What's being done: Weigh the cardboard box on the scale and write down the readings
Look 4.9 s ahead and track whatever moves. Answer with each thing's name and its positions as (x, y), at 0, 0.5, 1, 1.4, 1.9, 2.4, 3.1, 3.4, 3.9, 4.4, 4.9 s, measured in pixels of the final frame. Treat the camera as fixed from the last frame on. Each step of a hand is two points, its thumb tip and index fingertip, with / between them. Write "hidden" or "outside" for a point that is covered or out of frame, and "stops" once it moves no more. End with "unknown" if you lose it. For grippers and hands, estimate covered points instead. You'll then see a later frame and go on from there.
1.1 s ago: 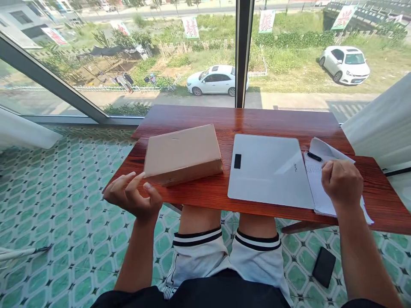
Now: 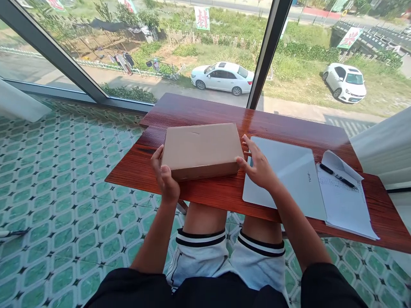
brown cardboard box: (202, 151) (202, 150) (202, 149) (201, 149) (202, 145) (215, 140) (264, 141) (277, 149) (285, 151) (285, 155) (287, 157)
left hand: (164, 167)/(162, 147) (163, 167)/(162, 147) (163, 166)/(162, 147) (163, 166)/(162, 146) (165, 163)/(164, 144) (180, 162)/(180, 138) (244, 160)/(240, 135) (262, 160)/(258, 137) (271, 161)/(268, 141) (272, 163)/(270, 144) (274, 164)/(270, 146)
right hand: (237, 157)/(243, 135) (233, 163)/(238, 141) (234, 163)/(237, 140) (234, 162)/(236, 140) (238, 158)/(242, 135) (263, 161)/(267, 135) (348, 170)/(331, 149) (366, 176)/(348, 156) (370, 180)/(352, 162) (362, 181)/(348, 164) (360, 182)/(348, 165)

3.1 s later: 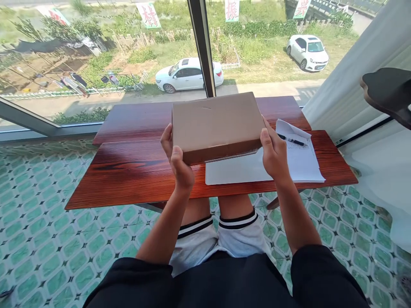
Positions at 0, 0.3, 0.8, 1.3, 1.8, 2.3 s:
brown cardboard box: (217, 127) (235, 130) (245, 131) (247, 134) stops
left hand: (176, 148)/(171, 127) (197, 144)/(192, 124) (209, 143)/(205, 125) (215, 144)/(211, 128) (218, 145)/(213, 129) (218, 145)/(214, 130)
right hand: (265, 131)/(260, 117) (283, 132)/(275, 119) (292, 135)/(283, 123) (290, 137)/(283, 126) stops

